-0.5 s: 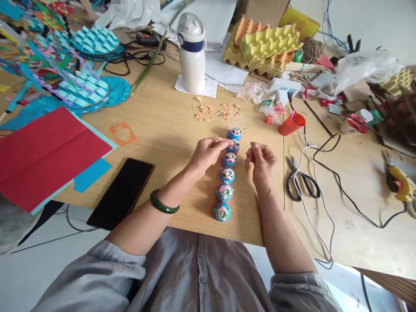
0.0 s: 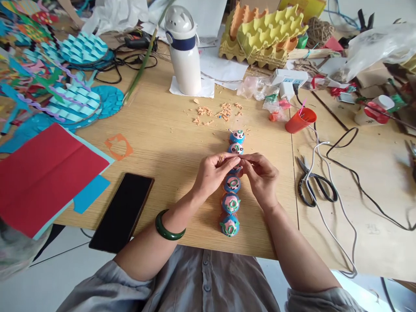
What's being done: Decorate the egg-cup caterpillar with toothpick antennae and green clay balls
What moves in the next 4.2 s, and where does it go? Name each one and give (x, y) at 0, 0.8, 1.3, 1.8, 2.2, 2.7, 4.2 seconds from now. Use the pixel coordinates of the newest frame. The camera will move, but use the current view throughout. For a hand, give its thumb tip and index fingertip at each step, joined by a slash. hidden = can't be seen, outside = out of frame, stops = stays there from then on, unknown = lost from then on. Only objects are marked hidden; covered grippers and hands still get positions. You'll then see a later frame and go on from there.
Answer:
bunch of toothpicks: hidden hidden (217, 151) (223, 161) (228, 163) (225, 159) (220, 161)
green clay piece: hidden (239, 159) (253, 154) hidden hidden hidden hidden
left hand: (242, 157)/(243, 156) (237, 155)/(238, 163) (226, 148)/(235, 148) (229, 150)/(239, 142) (237, 154)/(245, 143) (238, 155)/(237, 156) (235, 155)/(238, 163)
right hand: (240, 162)/(240, 158) (239, 164)/(239, 159) (254, 155)/(255, 154) (238, 160)/(237, 162) (234, 164)/(234, 167) (236, 161)/(239, 166) (232, 167)/(232, 172)

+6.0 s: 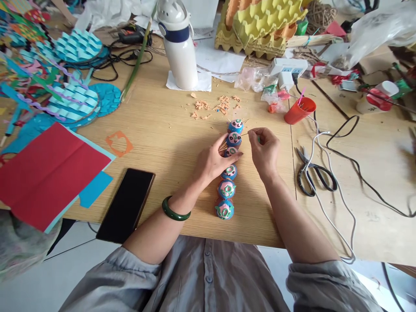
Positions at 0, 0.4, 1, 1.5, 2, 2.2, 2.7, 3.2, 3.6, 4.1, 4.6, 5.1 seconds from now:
green clay piece: (258, 139) (259, 138) (249, 139) hidden hidden hidden hidden hidden hidden hidden hidden hidden
wooden toothpick: hidden hidden hidden hidden hidden hidden (226, 140) (221, 136) (224, 130) stops
right hand: (250, 131)/(249, 135) (250, 133)/(249, 137) (244, 137)/(246, 140) (260, 129)/(255, 136) (227, 149)/(230, 156) (223, 154)/(226, 160) (226, 150)/(228, 156) (245, 140)/(249, 140) (236, 139)/(242, 129) (236, 138)/(238, 133) stops

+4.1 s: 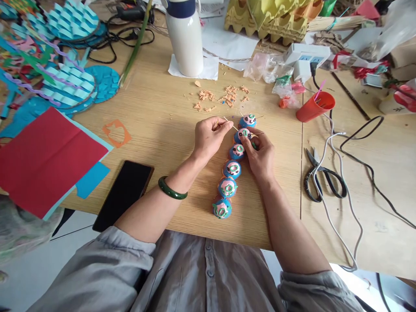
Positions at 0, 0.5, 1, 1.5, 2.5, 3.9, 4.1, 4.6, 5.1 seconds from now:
bunch of toothpicks: hidden hidden hidden hidden (213, 127) (219, 132) (219, 134) (221, 139) hidden
left hand: (231, 122)/(230, 130) (236, 123)/(232, 130) (236, 124)/(234, 131) (236, 125)/(232, 134) (235, 119)/(231, 129) (216, 115)/(230, 103) (217, 115)/(233, 106) (225, 120)/(234, 116) (225, 128)/(230, 124)
right hand: (242, 135)/(244, 130) (240, 134)/(243, 130) (240, 135)/(243, 131) (240, 135)/(243, 131) (257, 131)/(258, 128) (220, 133)/(221, 134) (223, 133)/(225, 138) (222, 127)/(227, 133) (244, 113)/(244, 117)

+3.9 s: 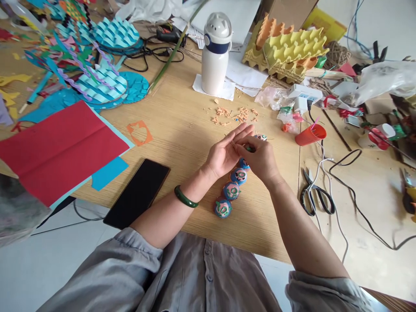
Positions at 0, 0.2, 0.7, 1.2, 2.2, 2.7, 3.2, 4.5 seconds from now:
left hand: (236, 131)/(250, 124) (236, 131)/(252, 126) (243, 136)/(252, 134) (240, 142)/(244, 140) (257, 155)/(257, 148) (258, 155)/(256, 148) (257, 153)/(255, 147) (237, 134)/(248, 124)
right hand: (237, 147)/(237, 147) (240, 146)/(241, 151) (241, 142)/(243, 147) (258, 133)/(258, 136) (262, 143)/(261, 147) (262, 145)/(260, 148) (258, 147)/(257, 148) (243, 162)/(245, 169)

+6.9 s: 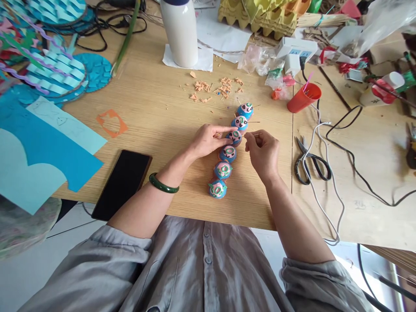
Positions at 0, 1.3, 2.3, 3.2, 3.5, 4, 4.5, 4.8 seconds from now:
wooden toothpick: hidden hidden (221, 137) (219, 134) (225, 124) (226, 128) (228, 130) (229, 132)
left hand: (233, 141)/(237, 130) (215, 118)/(225, 109) (216, 126)/(223, 129) (215, 127)/(219, 135) (210, 131)/(214, 128) (236, 140)/(233, 132) stops
right hand: (247, 133)/(246, 143) (244, 134)/(240, 134) (217, 134)/(225, 144) (219, 138)/(223, 144) (228, 122)/(232, 127) (231, 122)/(231, 126) (235, 125)/(234, 129) (235, 126)/(235, 131)

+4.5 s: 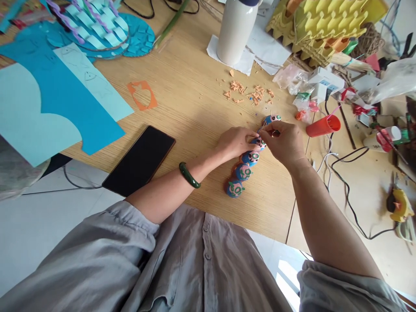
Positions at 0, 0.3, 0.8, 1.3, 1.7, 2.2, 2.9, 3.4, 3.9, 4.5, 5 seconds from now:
left hand: (260, 147)/(258, 139) (259, 146)/(259, 141) (261, 144)/(258, 139) (260, 143)/(257, 139) (259, 145)/(255, 140) (261, 145)/(258, 138) (251, 126)/(251, 129) (255, 135)/(251, 139) (248, 119)/(252, 124) (289, 134)/(299, 126) (246, 124)/(248, 123)
right hand: (263, 133)/(261, 136) (263, 135)/(262, 139) (262, 137)/(263, 141) (261, 140)/(261, 145) (260, 132)/(259, 133) (264, 133)/(262, 136) (285, 149)/(280, 146) (260, 144)/(260, 141) (273, 144)/(271, 141) (275, 144)/(270, 148) (341, 124)/(338, 125)

